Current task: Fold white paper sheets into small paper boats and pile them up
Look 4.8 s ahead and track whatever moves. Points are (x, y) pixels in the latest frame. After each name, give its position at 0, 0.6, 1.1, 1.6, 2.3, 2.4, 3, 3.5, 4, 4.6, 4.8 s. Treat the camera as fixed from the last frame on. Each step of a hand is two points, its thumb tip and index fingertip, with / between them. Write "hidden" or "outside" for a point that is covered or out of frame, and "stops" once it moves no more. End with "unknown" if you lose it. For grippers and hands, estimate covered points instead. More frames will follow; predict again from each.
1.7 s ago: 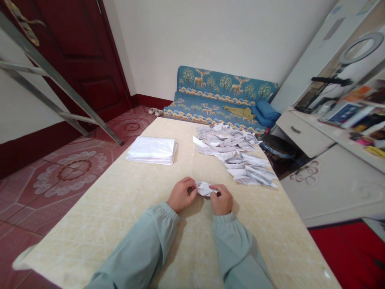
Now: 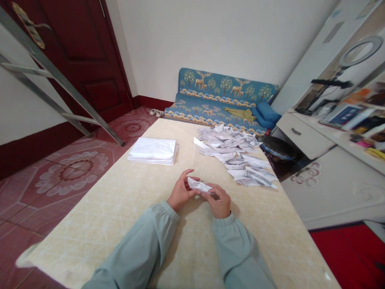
white folded paper boat: (201, 187) (201, 189) (202, 188) (202, 190) (207, 187) (208, 186) (209, 188) (207, 189) (205, 189) stops
left hand: (202, 193)/(194, 172) (201, 193)/(198, 180) (201, 191)/(196, 181) (200, 197)/(198, 184) (202, 198)/(197, 193) (203, 198)/(198, 193) (198, 192)/(205, 190) (195, 191)/(202, 191) (198, 189)/(200, 190) stops
right hand: (204, 193)/(207, 194) (202, 193)/(207, 194) (205, 191)/(213, 188) (210, 188)/(214, 187) (214, 188)/(218, 182) (212, 188)/(215, 184) (215, 188)/(214, 183) (213, 189)/(211, 185) (208, 190)/(209, 188) (208, 191)/(211, 191) (208, 192)/(210, 193)

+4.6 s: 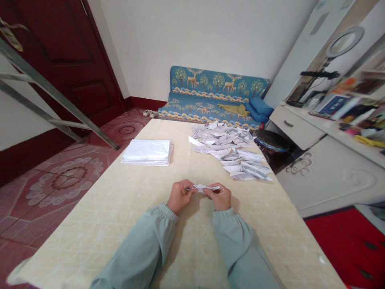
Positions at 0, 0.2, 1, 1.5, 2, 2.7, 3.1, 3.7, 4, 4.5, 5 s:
white folded paper boat: (201, 188) (201, 189) (201, 198) (196, 183) (190, 167) (200, 162) stops
left hand: (196, 189)/(195, 192) (197, 190)/(194, 189) (201, 201)/(203, 194) (200, 187)/(198, 185) (193, 166)/(191, 167) (199, 160)/(197, 162) (195, 159)/(197, 167) (188, 157)/(194, 168) (201, 161)/(200, 167) (205, 161)/(204, 164) (200, 161)/(198, 162)
right hand: (205, 189)/(207, 189) (204, 190)/(207, 190) (205, 193)/(207, 191) (199, 190)/(199, 188) (196, 171)/(197, 171) (205, 161)/(204, 163) (211, 160)/(209, 171) (214, 161)/(208, 169) (211, 160)/(209, 166) (206, 161)/(205, 169) (202, 162)/(201, 168)

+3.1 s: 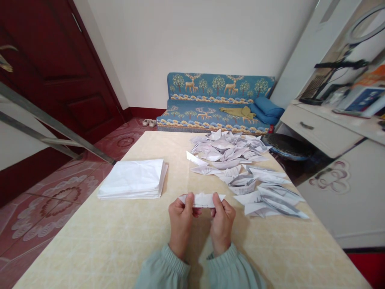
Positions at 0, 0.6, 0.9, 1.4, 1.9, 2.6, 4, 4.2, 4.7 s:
left hand: (193, 194)/(197, 205) (183, 192)/(193, 208) (201, 197)/(200, 206) (207, 200)/(206, 202) (199, 197)/(197, 197) (189, 194)/(195, 209) (181, 190)/(188, 195) (187, 190)/(187, 184) (195, 194)/(189, 183)
right hand: (216, 195)/(214, 210) (221, 196)/(213, 207) (215, 195)/(213, 201) (208, 196)/(208, 209) (204, 198)/(202, 205) (213, 196)/(207, 214) (210, 198)/(209, 191) stops

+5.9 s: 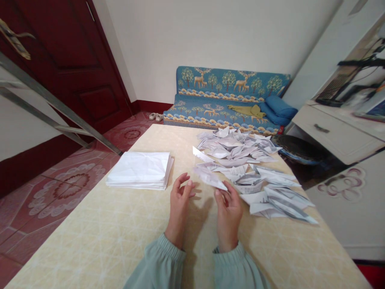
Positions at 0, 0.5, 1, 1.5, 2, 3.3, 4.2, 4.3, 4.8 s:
white paper sheet with printed text: (140, 169) (140, 169) (138, 167) (139, 168) (140, 168) (172, 172) (192, 206) (192, 208) (209, 215)
left hand: (191, 182)/(188, 175) (181, 185)/(184, 181) (166, 176)/(155, 172) (166, 176)/(157, 177) (161, 177)/(157, 181) (148, 185)/(149, 182) (181, 200)/(158, 171) (180, 201)/(170, 178) (181, 216)/(165, 189)
right hand: (218, 193)/(224, 184) (203, 194)/(202, 190) (201, 195)/(200, 192) (201, 195)/(199, 192) (202, 194)/(199, 192) (204, 194)/(193, 186) (206, 202)/(203, 213) (204, 201)/(202, 204) (216, 199)/(215, 195)

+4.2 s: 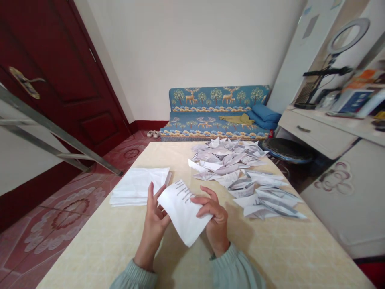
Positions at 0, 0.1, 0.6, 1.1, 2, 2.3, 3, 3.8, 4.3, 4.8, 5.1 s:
white paper sheet with printed text: (185, 211) (185, 213) (200, 218) (183, 200) (193, 202) (193, 203) (195, 204) (192, 205) (191, 207) (192, 209) (192, 212)
left hand: (176, 208)/(155, 184) (176, 209)/(166, 190) (178, 224)/(162, 201) (178, 211)/(180, 207) (183, 201)/(184, 201) (180, 200)/(180, 204) (180, 201)/(181, 201) (179, 200)/(180, 200) (176, 199)/(178, 200) (177, 199)/(177, 205) (178, 200)/(178, 207)
right hand: (198, 207)/(196, 217) (196, 206)/(195, 209) (208, 204)/(207, 200) (198, 204)/(197, 200) (203, 199)/(203, 197) (211, 195)/(210, 195) (213, 195)/(215, 203) (213, 195)/(212, 196) (211, 195)/(212, 196) (212, 196)/(214, 198) (211, 197)/(213, 200)

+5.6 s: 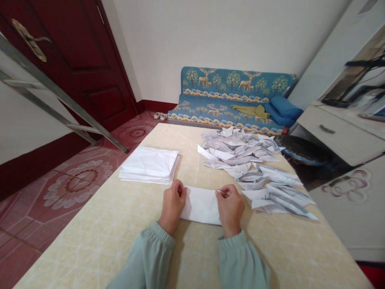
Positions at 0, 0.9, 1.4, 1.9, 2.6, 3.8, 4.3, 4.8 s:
white paper sheet with printed text: (201, 206) (206, 207) (210, 205) (206, 209) (200, 207) hidden (196, 209) (207, 228)
left hand: (185, 189)/(183, 191) (196, 200)/(197, 201) (198, 199)/(195, 195) (197, 216)/(201, 200) (231, 222)/(222, 194) (157, 201)/(167, 207) (153, 200)/(162, 203) (184, 235)/(189, 212)
right hand: (220, 192)/(222, 192) (220, 194)/(219, 195) (220, 193)/(219, 194) (173, 201)/(185, 179) (212, 205)/(211, 189) unknown

